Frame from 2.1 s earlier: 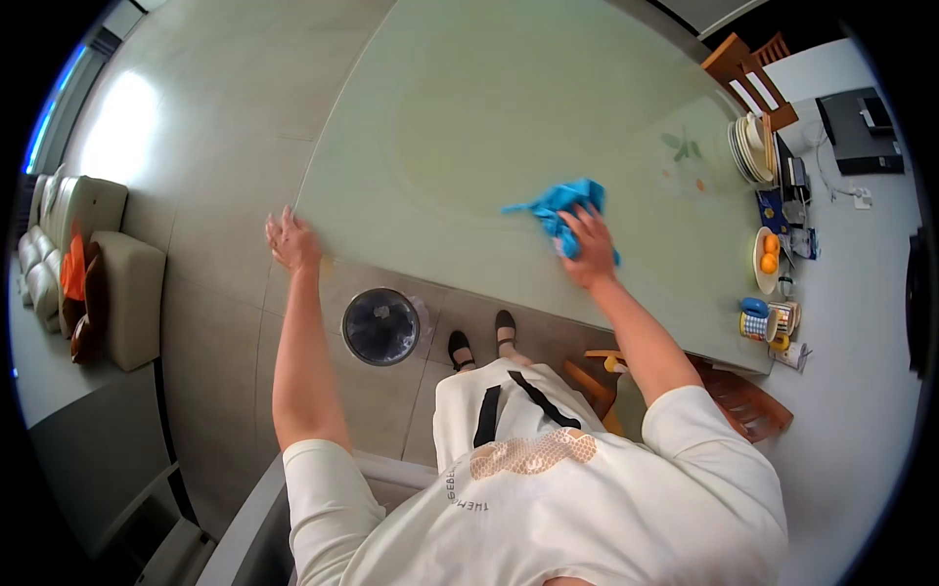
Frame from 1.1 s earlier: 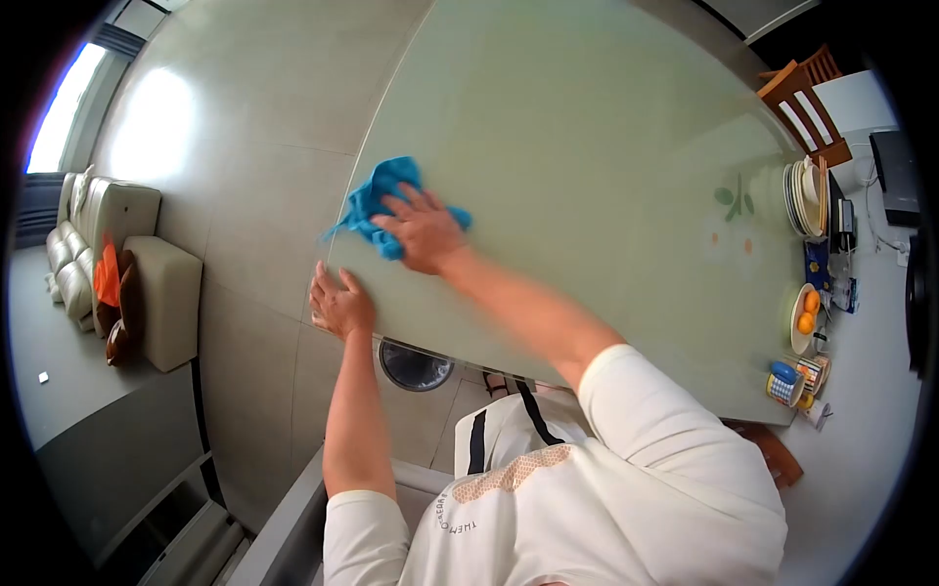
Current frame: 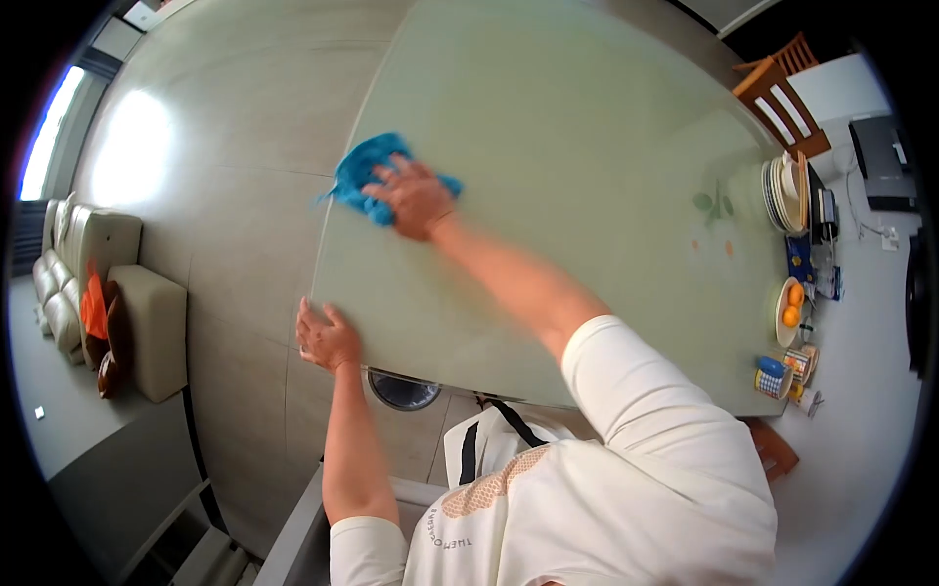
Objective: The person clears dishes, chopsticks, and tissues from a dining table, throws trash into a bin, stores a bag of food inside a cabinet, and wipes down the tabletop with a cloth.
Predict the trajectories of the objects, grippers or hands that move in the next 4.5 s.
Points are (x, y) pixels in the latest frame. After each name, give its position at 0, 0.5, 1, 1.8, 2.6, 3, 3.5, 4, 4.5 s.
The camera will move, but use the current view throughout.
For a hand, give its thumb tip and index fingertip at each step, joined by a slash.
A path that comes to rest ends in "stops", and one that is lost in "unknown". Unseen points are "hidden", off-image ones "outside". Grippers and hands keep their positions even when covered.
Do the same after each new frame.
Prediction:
blue cleaning cloth: (380, 177) (715, 262) (458, 138) (748, 291) (700, 363) (725, 385) (686, 349) (637, 343) (466, 315)
left hand: (327, 306)/(303, 301) (326, 305)/(301, 301) (326, 305)/(303, 300) (316, 300)/(290, 296) (345, 296)/(311, 295) (349, 295)/(314, 292) (345, 293)/(305, 294) (371, 319)/(322, 297) (319, 350)/(308, 322)
right hand: (386, 209)/(368, 191) (698, 276)/(711, 266) (444, 163)/(439, 146) (737, 299)/(749, 291) (692, 383)/(706, 372) (716, 384)/(729, 383) (679, 376)/(692, 364) (620, 373)/(634, 357) (437, 368)/(438, 347)

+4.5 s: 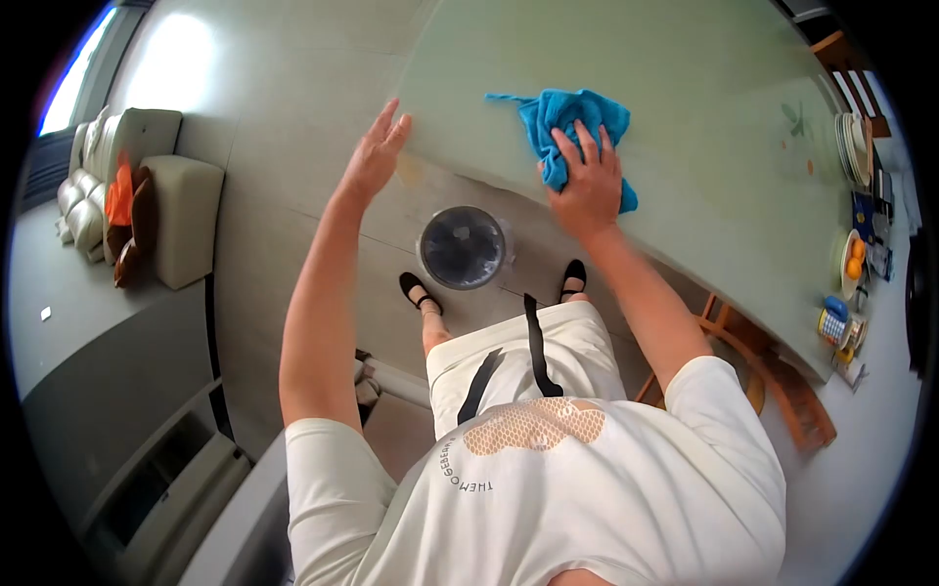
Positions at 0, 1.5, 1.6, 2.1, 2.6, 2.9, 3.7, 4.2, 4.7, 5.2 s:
blue cleaning cloth: (577, 135) (456, 49) (455, 49) (464, 53) (483, 48) (476, 64) (476, 64) (476, 64) (476, 64) (533, 130)
left hand: (408, 119)/(393, 102) outside outside outside outside outside outside outside stops
right hand: (551, 164)/(559, 133) (416, 52)/(426, 19) (413, 52)/(425, 22) (420, 43)/(440, 21) (438, 22)/(484, 17) (463, 121)/(478, 166) (454, 151)/(425, 195) (449, 149)/(424, 194) (470, 69)/(482, 117) (527, 97)/(530, 125)

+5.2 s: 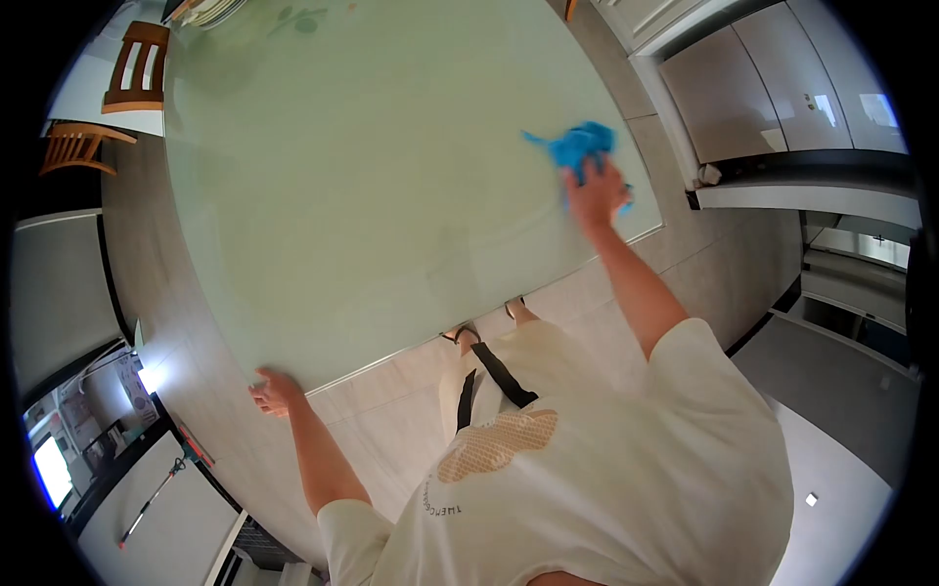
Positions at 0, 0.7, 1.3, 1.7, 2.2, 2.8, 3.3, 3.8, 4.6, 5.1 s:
blue cleaning cloth: (584, 154) (592, 180) (519, 101) (364, 98) (218, 132) (190, 236) (308, 335) (348, 277) (284, 47) (319, 211)
right hand: (566, 175)/(584, 158) (567, 202)/(587, 181) (494, 123)/(514, 103) (378, 113)/(366, 93) (224, 154)/(216, 135) (202, 253)/(188, 241) (325, 344)/(307, 329) (355, 312)/(331, 288) (274, 59)/(273, 40) (325, 240)/(306, 214)

